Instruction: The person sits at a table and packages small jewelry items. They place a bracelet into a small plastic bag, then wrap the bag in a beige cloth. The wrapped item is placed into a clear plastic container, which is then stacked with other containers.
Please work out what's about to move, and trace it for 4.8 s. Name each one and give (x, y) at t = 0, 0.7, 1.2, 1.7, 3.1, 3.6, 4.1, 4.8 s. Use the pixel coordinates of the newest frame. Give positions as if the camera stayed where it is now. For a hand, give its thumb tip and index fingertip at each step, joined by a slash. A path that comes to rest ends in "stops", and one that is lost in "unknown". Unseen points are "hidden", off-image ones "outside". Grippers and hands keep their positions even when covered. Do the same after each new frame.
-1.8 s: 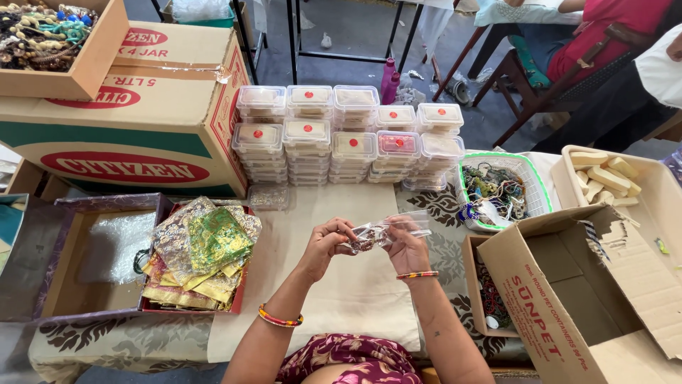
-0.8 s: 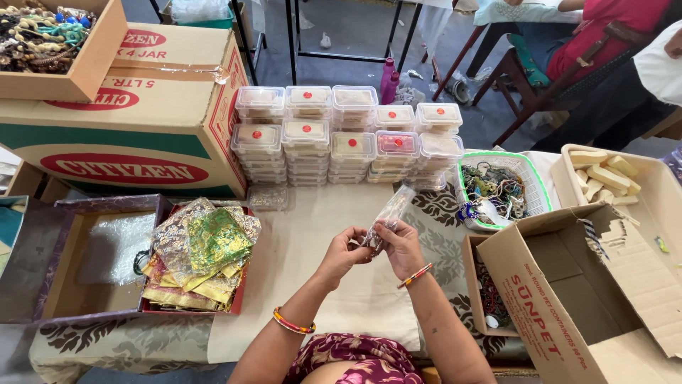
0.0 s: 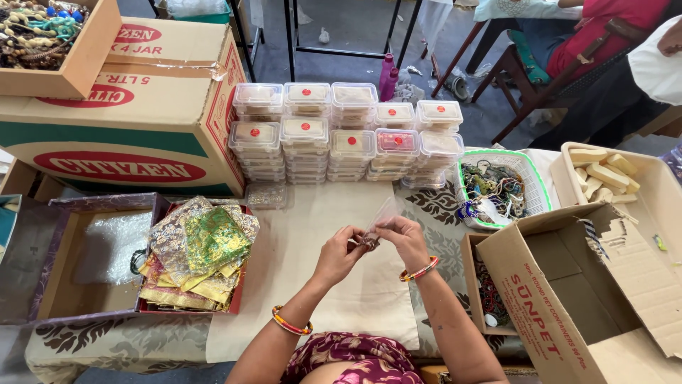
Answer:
small clear plastic bag with bracelet: (372, 234) (371, 244) (369, 244) (365, 245) (355, 248) (344, 259) (340, 249) (344, 254)
beige cloth drawstring pouch: hidden hidden hidden hidden hidden hidden (5, 236) (22, 236)
left hand: (368, 245)/(363, 237) (366, 244)/(367, 239) (357, 235)/(357, 227) (364, 240)/(365, 231) (343, 257)/(345, 253) (89, 222)/(74, 217) (29, 235)/outside outside
right hand: (380, 229)/(378, 226) (375, 238)/(374, 232) (365, 258)/(361, 233) (376, 240)/(373, 236) (352, 254)/(345, 241) (345, 256)/(345, 250) (343, 245)/(344, 242) (345, 252)/(350, 249)

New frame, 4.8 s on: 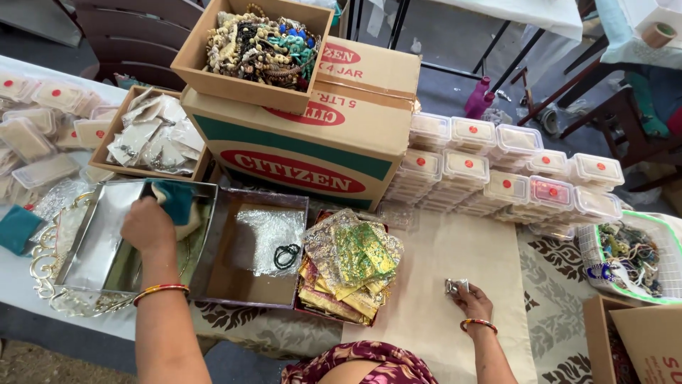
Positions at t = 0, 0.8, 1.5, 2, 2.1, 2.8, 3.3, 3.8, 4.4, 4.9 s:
small clear plastic bag with bracelet: (456, 287) (449, 291) (508, 301) (483, 315) hidden hidden hidden hidden hidden hidden
beige cloth drawstring pouch: (185, 221) (295, 172) (454, 268) (466, 276) (470, 277) (502, 290) (504, 294) (500, 298) (490, 296) (490, 285)
left hand: (155, 207)/(152, 211) (282, 186)/(273, 181) (455, 298)/(453, 284) (464, 290)/(464, 285) (464, 289)/(466, 286) (492, 299)/(500, 287) (490, 302)/(500, 291) (491, 301)/(498, 292) (484, 299)/(488, 280) (448, 276)/(446, 275)
right hand: (460, 286)/(462, 282) (455, 287)/(455, 281) (514, 299)/(522, 303) (485, 317)/(479, 294) (493, 311)/(481, 291) (516, 301)/(510, 296) (503, 307)/(503, 303) (499, 307)/(504, 299) (501, 299)/(503, 290) (534, 292)/(536, 290)

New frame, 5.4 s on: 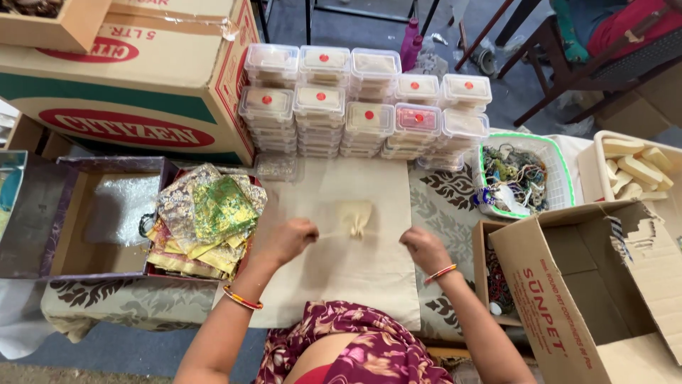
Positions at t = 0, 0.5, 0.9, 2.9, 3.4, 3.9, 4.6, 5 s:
beige cloth drawstring pouch: (352, 218) (361, 223) (349, 233) (354, 234) (354, 237) (348, 229) (351, 222) (385, 234)
clear plastic lidded container: hidden hidden hidden hidden hidden (465, 341) (394, 272) (353, 233)
left hand: (315, 236)/(315, 234) (355, 223)/(356, 220) (345, 250)/(347, 245) (345, 237)/(340, 227) (344, 241)/(344, 237) (339, 235)/(346, 232) (339, 228)/(344, 219) (340, 250)/(348, 198)
right hand: (405, 239)/(403, 237) (349, 245)/(349, 241) (352, 254)/(354, 244) unknown

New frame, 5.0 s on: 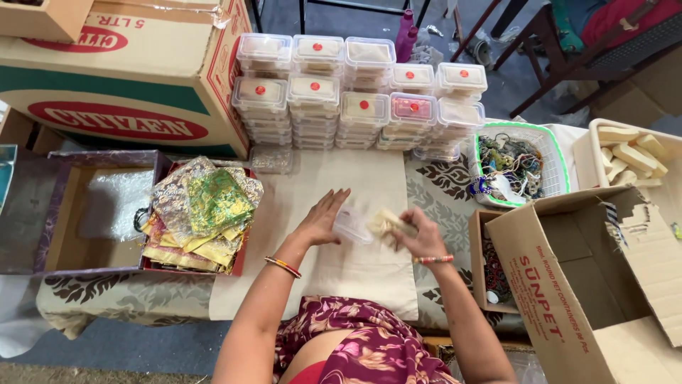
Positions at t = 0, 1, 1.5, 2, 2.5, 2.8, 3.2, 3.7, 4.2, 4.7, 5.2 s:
beige cloth drawstring pouch: (386, 225) (375, 257) (435, 228) (355, 229) (360, 232) (363, 233) (361, 234) hidden hidden hidden hidden
clear plastic lidded container: (354, 225) (362, 214) (299, 157) (360, 232) (361, 231) (363, 233) (362, 234) (357, 237) (360, 235) (358, 230) (357, 228)
left hand: (341, 242)/(348, 190) (354, 221)/(323, 199) (295, 191)/(293, 170) (357, 256)/(346, 207) (352, 246)/(353, 228) (350, 241)/(352, 231) (349, 242)/(351, 231) (348, 241)/(347, 232) (347, 249)/(350, 235) (350, 239)/(350, 221) (351, 236)/(347, 216)
right hand: (391, 233)/(397, 218) (385, 251)/(375, 225) (447, 222)/(430, 204) (366, 234)/(363, 226) (361, 256)/(356, 244) (361, 253)/(356, 242) (363, 247)/(372, 208) (367, 245)/(365, 224) (373, 249)/(371, 230) (372, 240)/(374, 220) (375, 231)/(375, 213)

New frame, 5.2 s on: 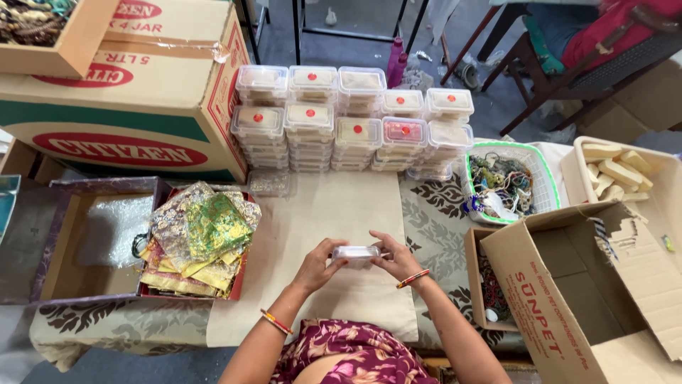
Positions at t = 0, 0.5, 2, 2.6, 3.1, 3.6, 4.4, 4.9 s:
clear plastic lidded container: (355, 253) (368, 132) (361, 129) stops
gold beaded necklace: hidden hidden hidden (505, 178) (449, 187) (410, 248) (394, 267) (383, 270)
blue beaded jewelry with green pendant: hidden hidden hidden hidden (441, 218) (234, 320) (354, 279) (327, 256)
left hand: (349, 261)/(344, 241) (336, 261)/(322, 232) (339, 270)/(335, 257) (336, 279)/(332, 265) (384, 256)/(373, 221) (363, 240)/(368, 236) (355, 270)/(350, 267) (339, 248)/(337, 242)
right hand: (373, 256)/(372, 237) (384, 151)/(384, 142) (478, 177)/(485, 176) (525, 160)/(532, 157) (505, 196)/(496, 175) (426, 219)/(423, 211) (349, 287)/(348, 272) (369, 297)/(368, 273)

